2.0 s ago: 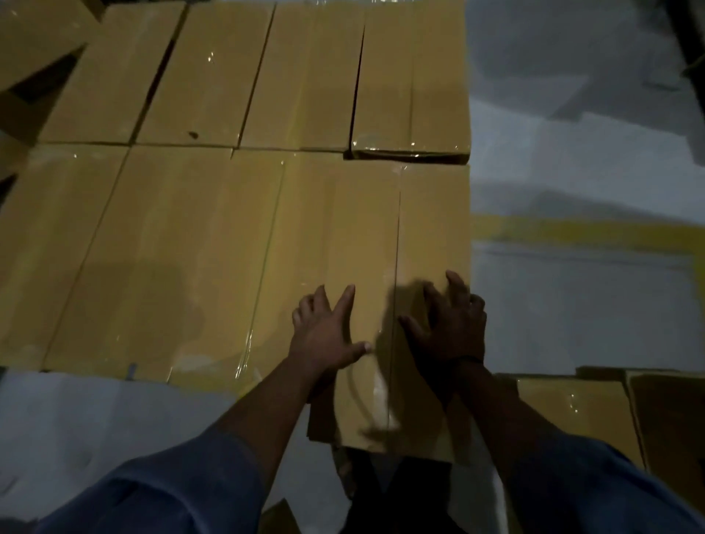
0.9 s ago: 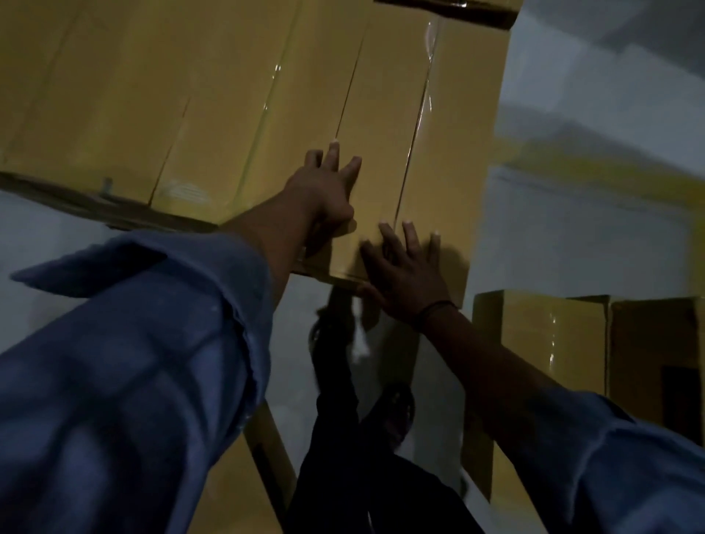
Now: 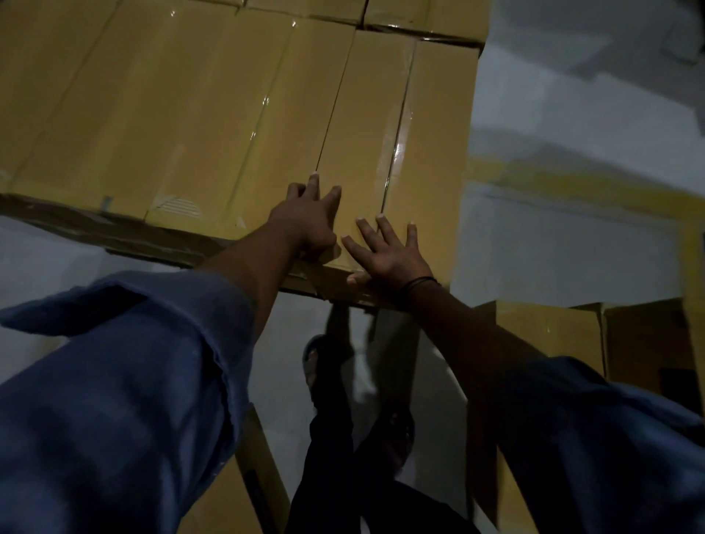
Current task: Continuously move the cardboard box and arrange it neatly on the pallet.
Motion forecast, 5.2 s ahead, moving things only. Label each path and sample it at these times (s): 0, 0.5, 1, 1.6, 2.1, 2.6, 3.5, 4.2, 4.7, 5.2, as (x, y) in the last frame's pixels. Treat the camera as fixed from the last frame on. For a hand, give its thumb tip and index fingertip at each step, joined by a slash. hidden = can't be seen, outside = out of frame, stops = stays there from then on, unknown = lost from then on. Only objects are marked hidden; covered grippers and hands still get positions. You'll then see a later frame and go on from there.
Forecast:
taped brown cardboard box: (397, 157) (397, 152) (394, 151) (388, 156) (404, 122) (410, 122) (394, 150) (393, 116) (429, 83) (429, 83)
left hand: (334, 237)/(336, 182) (339, 231)/(338, 179) (361, 227)/(343, 179) (444, 168)/(437, 133) (443, 168)/(436, 136) (441, 162)/(442, 126) (326, 266)/(355, 185) (368, 191)/(372, 150) (423, 205)/(441, 181) outside
right hand: (349, 275)/(345, 233) (355, 275)/(348, 239) (395, 213)/(417, 193) (451, 169)/(470, 162) (468, 141)/(464, 157) (450, 154)/(474, 132) (360, 273)/(394, 208) (372, 189)/(407, 146) (529, 223)/(578, 205) outside

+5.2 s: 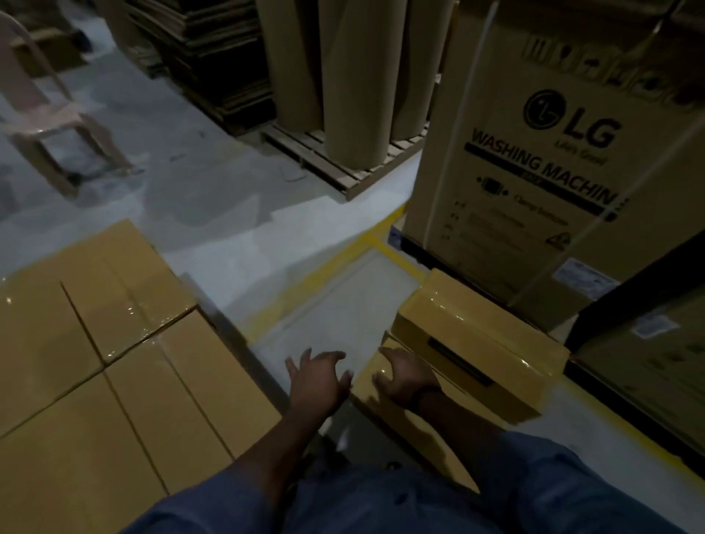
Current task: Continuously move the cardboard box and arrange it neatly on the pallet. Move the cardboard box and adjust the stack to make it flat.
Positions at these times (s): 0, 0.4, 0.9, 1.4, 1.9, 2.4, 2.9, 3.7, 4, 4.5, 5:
left hand: (352, 367)/(344, 353) (387, 333)/(377, 323) (397, 301)/(388, 293) (306, 237)/(303, 235) (189, 192)/(183, 194) (101, 160)/(95, 166) (15, 139)/(11, 153) outside outside outside outside
right hand: (374, 373)/(383, 348) (412, 334)/(417, 316) (409, 315)/(414, 301) (321, 242)/(330, 234) (210, 186)/(214, 181) (116, 138)/(109, 138) (6, 124)/outside outside outside outside outside

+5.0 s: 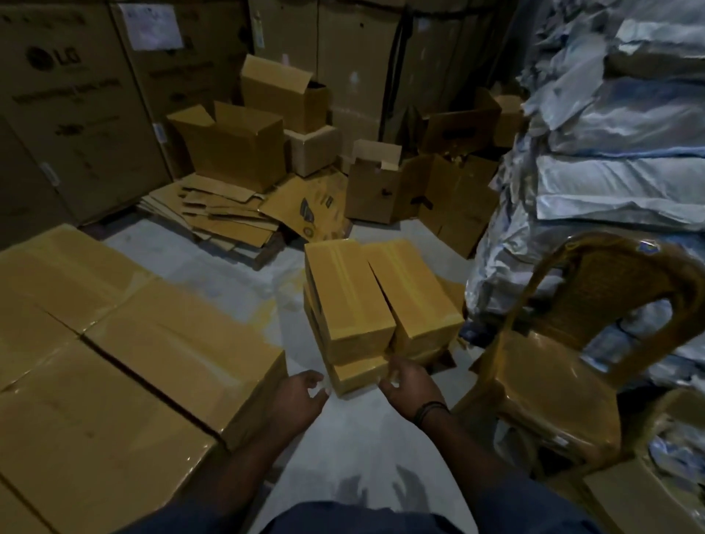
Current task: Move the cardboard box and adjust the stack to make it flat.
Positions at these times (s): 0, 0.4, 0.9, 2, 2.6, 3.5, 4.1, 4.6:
taped brown cardboard box: (347, 294) (347, 294) (347, 294) (350, 280) (296, 232) (172, 314) (171, 310) (177, 300)
left hand: (330, 386)/(321, 375) (347, 327)/(338, 324) (368, 300)/(358, 302) (356, 287)/(331, 280) (320, 241)/(279, 233) (200, 338)/(144, 335) (232, 388)/(166, 366) (227, 375)/(171, 349)
right hand: (378, 377)/(385, 356) (381, 315)/(384, 306) (385, 286)/(384, 281) (358, 281)/(358, 272) (316, 232)/(311, 220) (215, 322)/(200, 305) (264, 345)/(228, 316) (267, 333)/(231, 313)

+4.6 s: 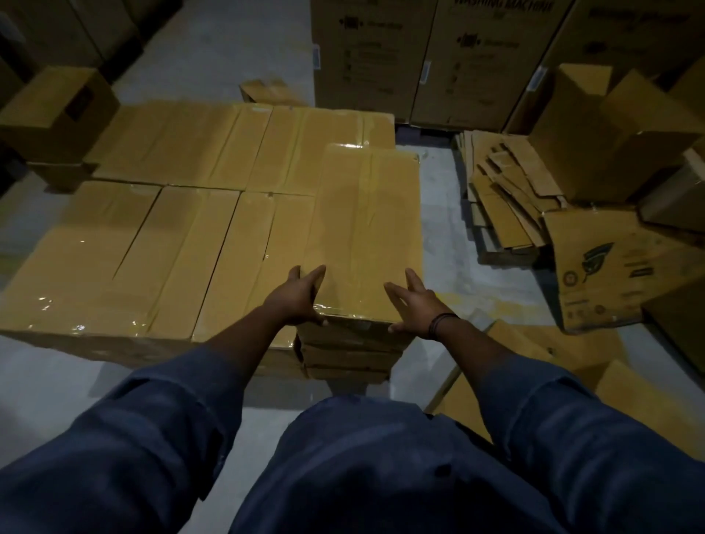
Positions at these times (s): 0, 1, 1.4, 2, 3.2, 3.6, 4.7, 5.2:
taped brown cardboard box: (367, 231) (353, 235) (349, 233) (348, 248) (316, 273) (314, 275) (330, 272) (345, 247)
left hand: (325, 325)/(321, 262) (317, 339)/(309, 275) (363, 315)/(343, 271) (411, 249)/(394, 221) (414, 172)/(400, 147) (410, 169)/(398, 148) (413, 210)/(393, 190) (392, 258)/(373, 231)
right hand: (390, 332)/(387, 283) (386, 337)/(375, 289) (390, 282)/(415, 278) (420, 246)/(407, 273) (400, 214)/(391, 226) (400, 207)/(391, 222) (412, 202)/(402, 218) (402, 244)/(418, 237)

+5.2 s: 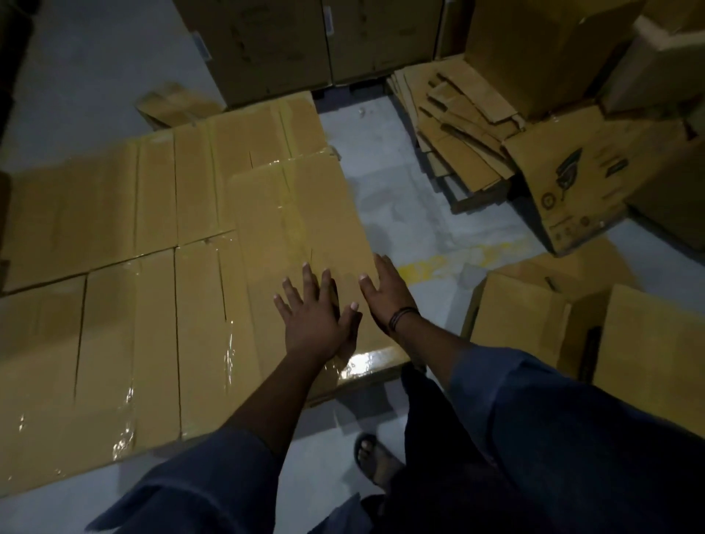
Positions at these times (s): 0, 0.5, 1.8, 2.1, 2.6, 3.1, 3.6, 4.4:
taped brown cardboard box: (655, 358) (655, 358) (655, 358) (619, 392) (596, 393) (609, 396) (562, 297) (145, 393)
left hand: (354, 302)/(324, 272) (425, 358)/(394, 316) (692, 467)/(660, 413) (677, 421)/(647, 381) (663, 422)/(629, 374) outside/(691, 372) outside outside
right hand: (362, 274)/(377, 254) (435, 341)/(450, 318) outside outside (687, 424)/(668, 413) outside outside outside

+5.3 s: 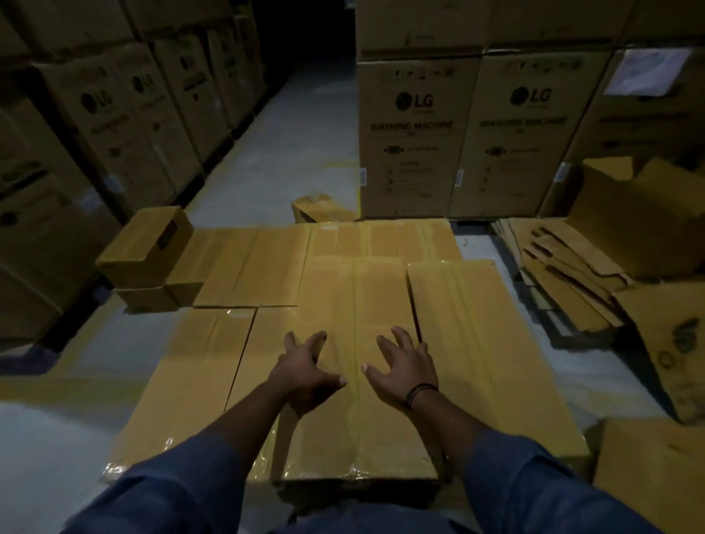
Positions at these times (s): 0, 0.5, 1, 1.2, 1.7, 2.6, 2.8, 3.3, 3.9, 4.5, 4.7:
taped brown cardboard box: (357, 358) (355, 349) (359, 351) (362, 352) (361, 366) (366, 368) (365, 366) (366, 365) (364, 365) (369, 376) (369, 376)
left hand: (349, 382)/(321, 331) (344, 371)/(325, 330) (348, 388)/(325, 350) (355, 413)/(328, 371) (332, 495)/(321, 436) (317, 462)/(330, 441) (314, 466)/(329, 442) (310, 465)/(325, 437) (308, 466)/(323, 437) (392, 492)/(393, 460) (445, 529)/(454, 500)
right hand: (363, 366)/(380, 337) (366, 362)/(382, 335) (379, 384)/(390, 359) (390, 422)/(401, 380) (419, 484)/(417, 430) (447, 460)/(428, 426) (442, 459)/(425, 424) (431, 455)/(437, 427) (430, 458)/(433, 434) (465, 514)/(461, 477) outside/(501, 502)

